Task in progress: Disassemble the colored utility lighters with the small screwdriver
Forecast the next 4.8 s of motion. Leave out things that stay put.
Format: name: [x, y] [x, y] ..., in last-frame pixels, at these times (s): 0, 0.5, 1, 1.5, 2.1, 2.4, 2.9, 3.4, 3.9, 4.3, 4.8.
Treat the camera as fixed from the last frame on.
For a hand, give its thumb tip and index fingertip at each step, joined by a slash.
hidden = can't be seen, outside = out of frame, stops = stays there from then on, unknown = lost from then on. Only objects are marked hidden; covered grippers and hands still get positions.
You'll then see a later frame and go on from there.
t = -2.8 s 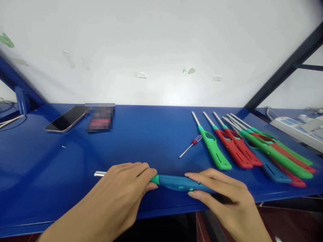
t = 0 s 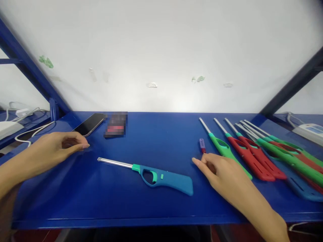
blue utility lighter: [154, 177] [155, 177] [152, 194] [156, 191] [182, 191] [182, 191] [182, 191] [182, 191] [182, 191] [182, 191] [135, 190]
small purple-handled screwdriver: [204, 151] [195, 152] [195, 152] [195, 152] [198, 153] [206, 147] [221, 166] [221, 171] [216, 175] [218, 177] [214, 189]
tiny silver screw: [89, 145] [116, 150] [164, 201] [164, 201] [164, 201] hidden hidden hidden hidden hidden hidden
left hand: [89, 146]/[87, 146] [114, 149]/[113, 149] [146, 172]/[150, 178] [157, 166]/[164, 167] [154, 169]/[173, 168] [166, 171]/[179, 169] [167, 181]/[176, 190] [172, 185]/[177, 194] [175, 187]/[176, 200] [172, 193]/[178, 205] [174, 192]/[178, 207]
right hand: [193, 159]/[209, 174] [175, 186]/[177, 179] [175, 200]/[170, 184] [196, 163]/[191, 152] [202, 162]/[196, 159] [217, 159]/[209, 148] [197, 180]/[199, 176] [196, 175]/[201, 166] [193, 177]/[192, 186] [197, 179]/[194, 184] [191, 188]/[188, 181]

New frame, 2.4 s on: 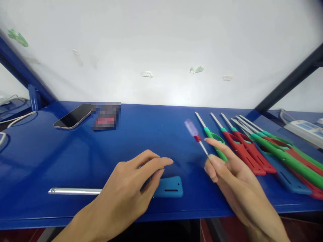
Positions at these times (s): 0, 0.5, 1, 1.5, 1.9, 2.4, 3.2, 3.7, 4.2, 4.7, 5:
blue utility lighter: [161, 188] [161, 188] [161, 188] [161, 188] [161, 188] [119, 189] [126, 186] stops
small purple-handled screwdriver: [200, 143] [216, 163] [216, 169] [210, 172] [211, 174] [206, 188] [193, 171] [192, 177] [191, 170] [190, 176] [189, 177]
left hand: [157, 168]/[171, 165] [157, 178]/[166, 188] [163, 182]/[168, 191] [166, 183]/[166, 198] [163, 190]/[167, 202] [164, 189]/[168, 205] [171, 181]/[170, 194] [164, 182]/[180, 181] [161, 188]/[186, 172] [162, 197]/[185, 163] [167, 195]/[185, 161]
right hand: [211, 154]/[203, 143] [189, 177]/[192, 173] [189, 172]/[195, 163] [185, 173]/[184, 183] [189, 175]/[186, 181] [183, 185]/[179, 178] [182, 178]/[175, 170] [177, 178]/[180, 186] [180, 175]/[180, 186] [184, 178]/[176, 187] [182, 178]/[175, 189]

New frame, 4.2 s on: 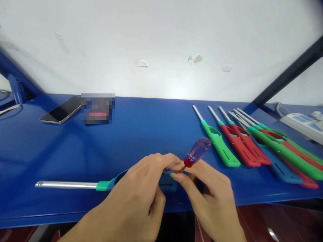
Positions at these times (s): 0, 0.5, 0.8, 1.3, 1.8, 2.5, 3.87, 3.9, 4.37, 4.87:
small purple-handled screwdriver: [186, 164] [186, 170] [184, 171] [182, 174] [184, 173] [183, 171] hidden hidden [181, 162] [181, 164]
left hand: [156, 183]/[181, 166] [157, 191]/[180, 157] [162, 189]/[181, 155] [159, 189]/[185, 158] [159, 183]/[188, 164] [179, 173]/[186, 178] [172, 169]/[183, 184] [172, 168]/[182, 184] [172, 169]/[184, 181] [171, 168]/[184, 174]
right hand: [175, 170]/[174, 180] [179, 172]/[171, 181] [177, 172]/[169, 184] [173, 174]/[172, 179] [172, 170]/[178, 183] [212, 172]/[205, 158] [184, 152]/[174, 156] [185, 152]/[172, 153] [176, 160]/[161, 154] [185, 149]/[165, 135]

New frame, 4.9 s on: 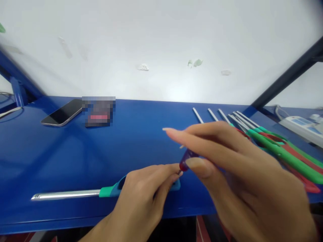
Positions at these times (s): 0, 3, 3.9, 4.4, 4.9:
blue utility lighter: [118, 188] [131, 183] [116, 190] [119, 188] [118, 187]
small purple-handled screwdriver: [183, 167] [179, 181] [188, 179] [185, 183] [191, 186]
left hand: [172, 171]/[185, 178] [178, 185]/[185, 183] [164, 182]/[183, 182] [165, 182]/[181, 188] [167, 182]/[188, 182]
right hand: [187, 152]/[167, 138] [197, 172]/[175, 145] [188, 165]/[175, 159] [178, 171]/[174, 169] [176, 174]/[180, 178]

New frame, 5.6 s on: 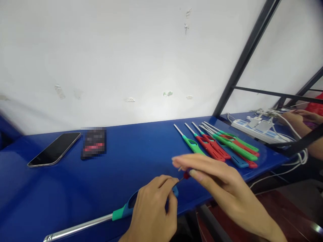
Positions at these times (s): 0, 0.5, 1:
small purple-handled screwdriver: [186, 175] [182, 180] [196, 151]
right hand: [188, 173]/[173, 161] [188, 175]/[169, 163] [199, 150]/[198, 149]

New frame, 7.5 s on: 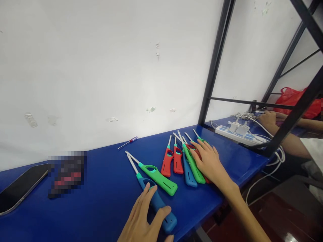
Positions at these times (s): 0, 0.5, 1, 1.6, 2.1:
blue utility lighter: [145, 182] [143, 175] [151, 158] [150, 153] [153, 160]
green utility lighter: [157, 175] [158, 175] [162, 163] [161, 160] [161, 152]
red utility lighter: [167, 161] [167, 161] [167, 161] [170, 154] [170, 150]
red utility lighter: [206, 177] [209, 173] [213, 168] [212, 169] [213, 167]
red utility lighter: [194, 150] [199, 149] [205, 150] [207, 151] [210, 151]
green utility lighter: [202, 142] [210, 147] [211, 144] stops
right hand: [191, 151]/[191, 144] [189, 160]/[182, 156] [206, 145]/[201, 141] [203, 152]/[202, 145] [208, 147]/[206, 144]

